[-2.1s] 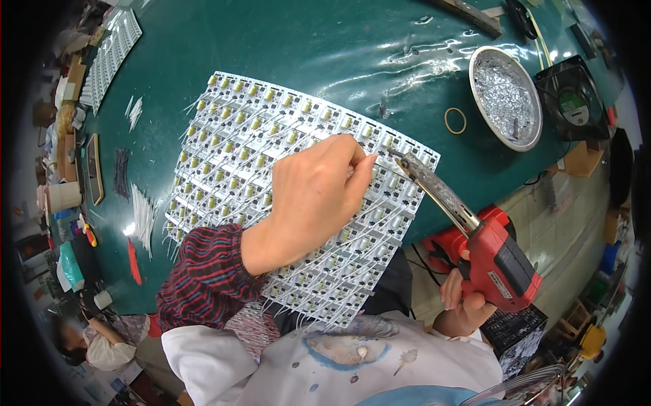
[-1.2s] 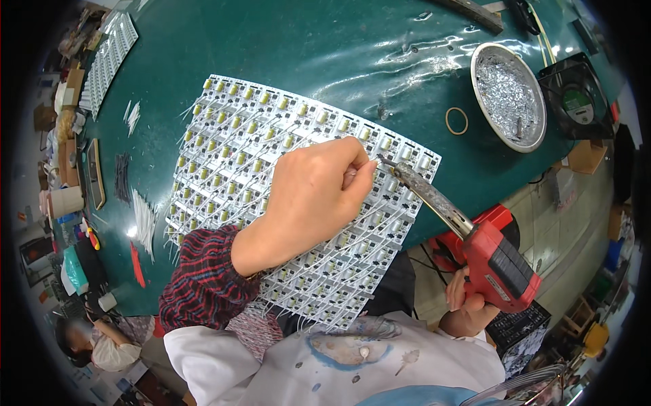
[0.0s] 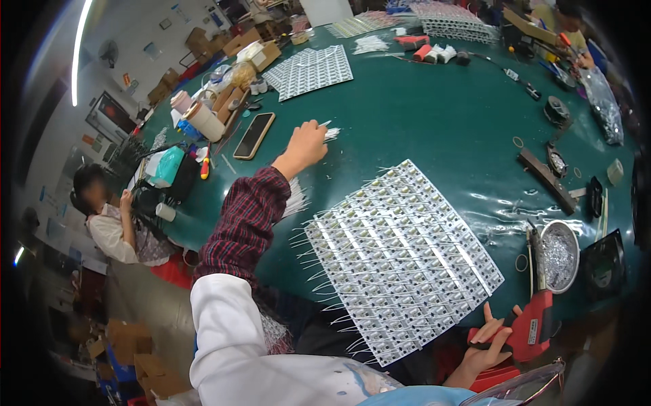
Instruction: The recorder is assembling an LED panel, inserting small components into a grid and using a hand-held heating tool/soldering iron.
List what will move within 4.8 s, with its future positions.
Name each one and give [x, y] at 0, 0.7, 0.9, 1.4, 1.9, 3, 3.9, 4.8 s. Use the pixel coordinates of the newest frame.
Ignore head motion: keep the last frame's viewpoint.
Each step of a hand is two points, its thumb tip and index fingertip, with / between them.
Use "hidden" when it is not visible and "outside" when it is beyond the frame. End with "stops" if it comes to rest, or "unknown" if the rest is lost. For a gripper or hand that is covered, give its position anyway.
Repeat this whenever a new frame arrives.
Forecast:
red soldering gun: [535, 317] [533, 320] [532, 318] [531, 322] [531, 325] [532, 324] [517, 374] [513, 368]
few short white wires: hidden hidden hidden hidden [336, 131] [429, 220] [474, 274] [474, 275]
left hand: [324, 142]/[322, 134] [337, 134]/[339, 130] [347, 155]/[346, 148] [336, 138]/[339, 137] [327, 137]/[335, 136] [421, 216]/[416, 217] [469, 275]/[462, 273] [468, 277]/[460, 276]
right hand: [514, 326]/[521, 305] [508, 326]/[519, 306] [508, 324]/[518, 306] [505, 327]/[516, 307] [505, 330]/[515, 308] [507, 329]/[516, 307] outside/[497, 365] [491, 397]/[496, 362]

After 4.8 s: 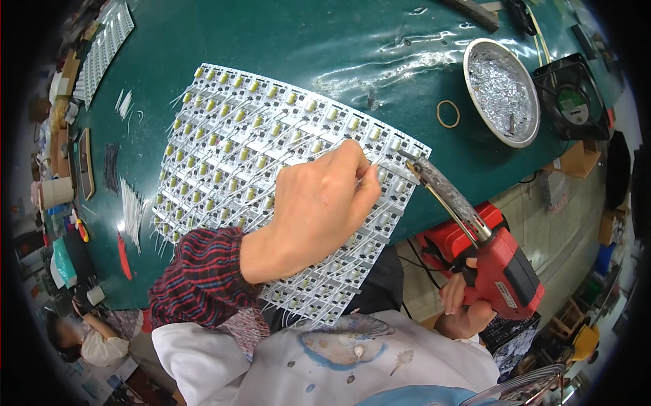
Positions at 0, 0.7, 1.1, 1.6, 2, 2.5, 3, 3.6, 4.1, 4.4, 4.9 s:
red soldering gun: [500, 262] [511, 264] [498, 261] [496, 266] [502, 260] [504, 264] [504, 267] [513, 267] [500, 268] [496, 273] [503, 270]
few short white wires: [377, 162] [382, 161] [382, 161] [381, 159] [381, 159] [398, 171] [400, 174] [404, 179] [400, 171] stops
left hand: [369, 169]/[355, 174] [373, 168]/[364, 168] [372, 168]/[359, 172] [374, 166]/[360, 171] [375, 167]/[359, 170] [384, 177]/[376, 178] unknown
right hand: [488, 317]/[473, 253] [497, 316]/[477, 257] [483, 315]/[466, 264] [480, 319]/[474, 257] [489, 315]/[475, 253] [492, 317]/[476, 261] [491, 321]/[473, 265] [497, 318]/[482, 257] [487, 322]/[473, 268] [487, 322]/[472, 265] [486, 320]/[475, 262]

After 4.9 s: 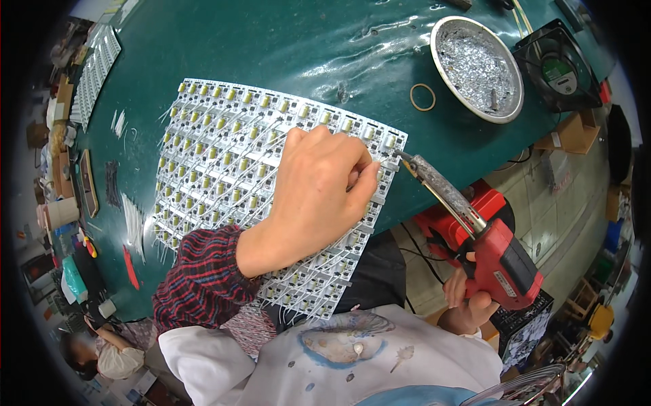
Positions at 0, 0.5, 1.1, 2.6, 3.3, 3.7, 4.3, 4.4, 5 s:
red soldering gun: [499, 254] [515, 255] [451, 275] [521, 183] [433, 218] [433, 197] [492, 223] [518, 225] [546, 275]
white LED circuit panel: [275, 191] [280, 184] [287, 172] [268, 145] [263, 171] [253, 199] [264, 193] [265, 193] [288, 135]
left hand: [371, 166]/[359, 175] [261, 120]/[273, 93] [266, 98]/[243, 87] [191, 141]/[181, 151] [185, 195]/[178, 171] [216, 287]/[180, 247] [219, 283]/[194, 259] [216, 285]/[190, 260] [254, 259]/[210, 233]
right hand: [484, 307]/[471, 247] [488, 301]/[481, 239] [454, 315]/[410, 272] [521, 222]/[484, 183] [440, 258]/[390, 225] [446, 237]/[395, 211] [476, 266]/[454, 217] [492, 270]/[477, 215] [518, 304]/[514, 245]

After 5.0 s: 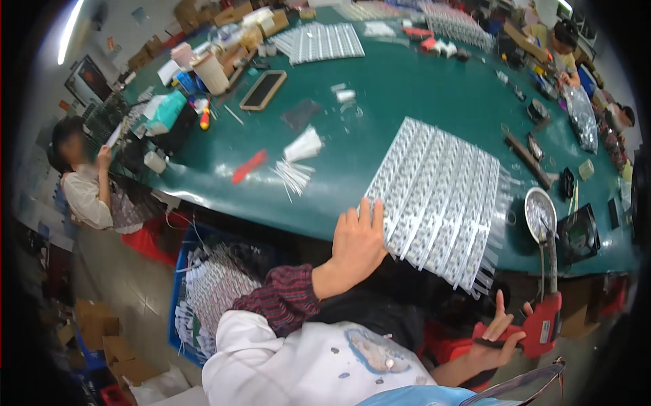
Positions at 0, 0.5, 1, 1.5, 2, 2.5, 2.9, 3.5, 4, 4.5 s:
red soldering gun: [544, 317] [496, 284] [512, 278] [543, 220] [550, 260] [577, 291] [592, 301] [613, 318] [486, 286] [444, 265]
white LED circuit panel: [439, 198] [439, 196] [437, 204] [440, 204] [446, 210] stops
small bunch of black wires: hidden hidden hidden hidden hidden hidden hidden [298, 101] [341, 174] [351, 191]
left hand: [373, 244]/[375, 204] [403, 261]/[391, 207] [367, 275]/[381, 231] [420, 300]/[426, 262] [435, 304]/[449, 275] [305, 137]/[304, 130] [294, 110]/[292, 108] [293, 99]/[288, 99] [335, 176]/[330, 178] [348, 198]/[342, 198]
right hand: [526, 333]/[528, 301] [480, 308]/[474, 279] [502, 305]/[489, 274] [535, 242]/[524, 224] [533, 277]/[536, 260] [531, 295]/[540, 278] [537, 299]/[548, 281] [538, 308]/[550, 289] [461, 308]/[467, 276] [417, 286]/[410, 295]

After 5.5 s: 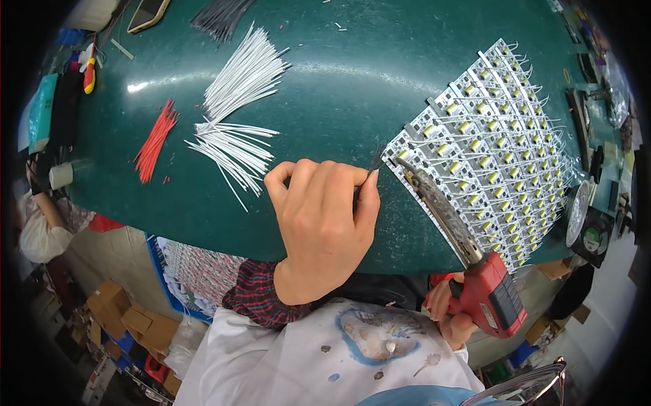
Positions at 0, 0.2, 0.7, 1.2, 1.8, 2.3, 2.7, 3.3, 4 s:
red soldering gun: [489, 285] [500, 286] [499, 299] [481, 303] [485, 295] [492, 300] [499, 307] [482, 300] [489, 306]
small bunch of black wires: [374, 165] [367, 164] [385, 181] [385, 186] [384, 182] [382, 183] [402, 206] [401, 205] [404, 211]
left hand: [370, 179]/[362, 187] [362, 178]/[355, 182] [378, 191]/[371, 203] [377, 195]/[370, 206] [377, 193]/[370, 204] [372, 189]/[367, 198] [395, 212]/[388, 224] [395, 211]/[386, 222] [393, 213]/[391, 215]
right hand: [462, 328]/[442, 305] [471, 332]/[460, 267] [464, 353]/[462, 284] [440, 327]/[438, 321] [451, 326]/[440, 311] [460, 344]/[457, 283] [471, 347]/[464, 286] [461, 335]/[445, 302] [463, 343]/[458, 282]

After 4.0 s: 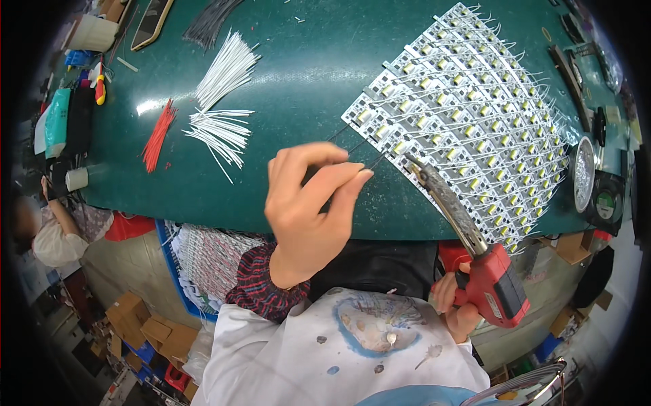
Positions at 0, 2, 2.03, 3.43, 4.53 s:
red soldering gun: [494, 277] [590, 249] [588, 251] [499, 296] [500, 305]
small bunch of black wires: [370, 167] [342, 184] [343, 184] [397, 193] [420, 202]
left hand: [362, 172]/[356, 171] [339, 192]/[339, 185] [341, 190]/[340, 183] [388, 198]/[384, 201] [410, 205]/[408, 214]
right hand: [467, 321]/[458, 255] [574, 275]/[576, 255] [577, 258]/[576, 244] [471, 338]/[458, 293] [476, 351]/[463, 300]

